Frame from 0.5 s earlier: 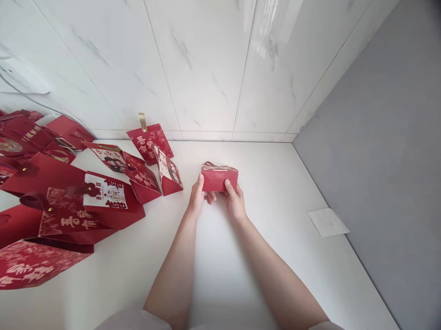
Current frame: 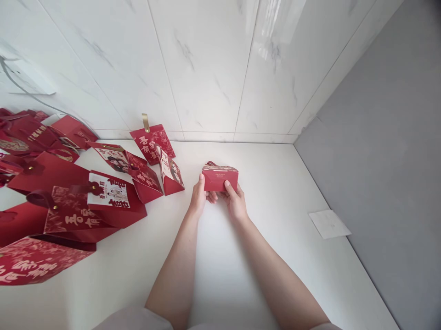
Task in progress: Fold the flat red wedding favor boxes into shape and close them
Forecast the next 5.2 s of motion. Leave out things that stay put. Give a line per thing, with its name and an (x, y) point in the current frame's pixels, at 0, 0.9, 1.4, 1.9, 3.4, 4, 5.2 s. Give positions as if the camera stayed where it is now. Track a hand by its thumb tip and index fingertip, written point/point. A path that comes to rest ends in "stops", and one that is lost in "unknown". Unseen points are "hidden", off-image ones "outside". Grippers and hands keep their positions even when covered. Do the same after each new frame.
red and cream favor box with cartoon couple: (220, 178) (221, 175) (219, 168) (216, 177) stops
left hand: (201, 173)/(218, 186) (202, 173)/(218, 180) (202, 177)/(208, 170) (203, 174)/(206, 178) stops

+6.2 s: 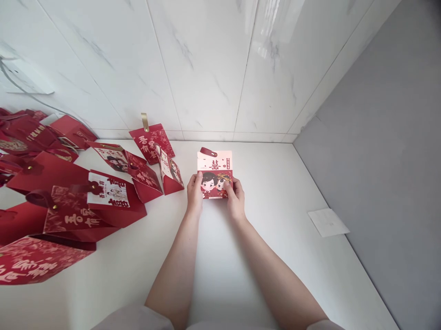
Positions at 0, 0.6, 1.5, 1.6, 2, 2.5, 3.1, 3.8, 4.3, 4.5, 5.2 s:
red and cream favor box with cartoon couple: (215, 174) (214, 174) (212, 174) (211, 174) (218, 180) stops
left hand: (201, 172)/(205, 176) (210, 179)/(203, 164) (198, 174)/(194, 165) (196, 173)/(193, 167) (200, 174)/(205, 169) (204, 175)/(207, 169) (202, 174)/(209, 174) (203, 173)/(209, 173) (201, 174)/(208, 174) (199, 174)/(208, 175) (180, 174)/(208, 176)
right hand: (227, 182)/(226, 177) (222, 189)/(223, 178) (231, 182)/(227, 182) (233, 181)/(227, 183) (234, 180)/(229, 183) (237, 179)/(229, 180) (238, 179)/(229, 181) (236, 181)/(229, 181) (237, 182)/(230, 182) stops

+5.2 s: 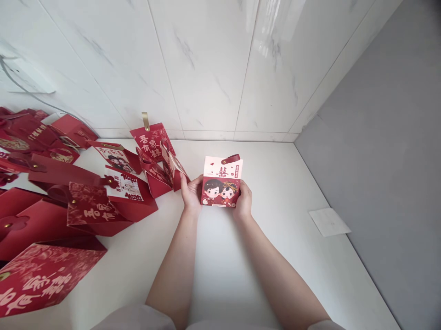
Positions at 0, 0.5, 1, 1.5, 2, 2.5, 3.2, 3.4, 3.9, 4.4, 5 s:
red and cream favor box with cartoon couple: (222, 182) (222, 181) (223, 181) (223, 181) (223, 181) (224, 181) (221, 181) (219, 180) (218, 179) (216, 185) (214, 192)
left hand: (181, 173)/(209, 175) (186, 173)/(209, 176) (189, 173)/(209, 175) (187, 175)/(208, 174) (195, 184)/(209, 176) (196, 183)/(207, 176) (198, 173)/(208, 176) (208, 175)/(209, 177) (206, 175)/(205, 170) (196, 173)/(206, 171) (195, 175)/(198, 176)

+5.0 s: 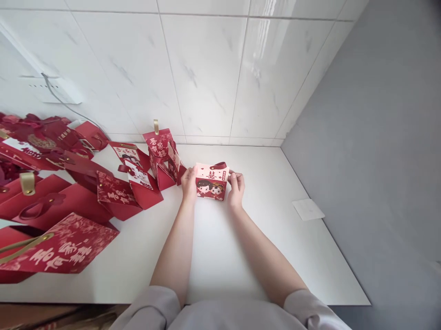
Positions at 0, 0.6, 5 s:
red and cream favor box with cartoon couple: (212, 182) (216, 197) (178, 175)
left hand: (196, 167)/(199, 170) (214, 193)/(213, 190) outside
right hand: (233, 173)/(230, 176) (220, 186)/(212, 178) (230, 212)/(229, 213)

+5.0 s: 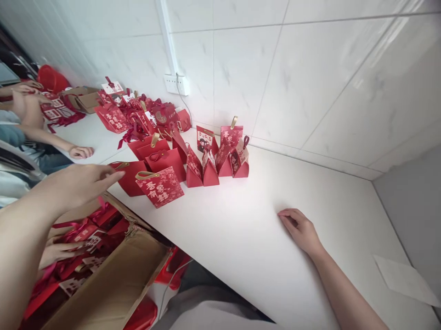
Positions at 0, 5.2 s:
red favor box with white card and flower clasp: (209, 170) (274, 176)
left hand: (137, 170)/(124, 174) (263, 173)/(262, 167)

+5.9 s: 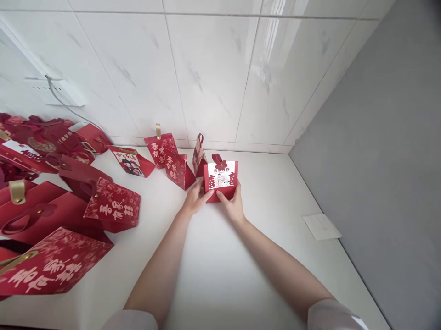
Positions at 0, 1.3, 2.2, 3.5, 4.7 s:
red favor box with white card and flower clasp: (221, 180) (214, 177) (216, 178) (211, 191) (221, 190)
left hand: (213, 190)/(212, 178) (203, 184)/(205, 180) (203, 184)/(205, 180) (213, 193)/(209, 180) (216, 194)/(212, 183)
right hand: (219, 192)/(233, 175) (221, 192)/(224, 177) (226, 191)/(226, 179) (212, 181)/(211, 176) (233, 176)/(224, 176)

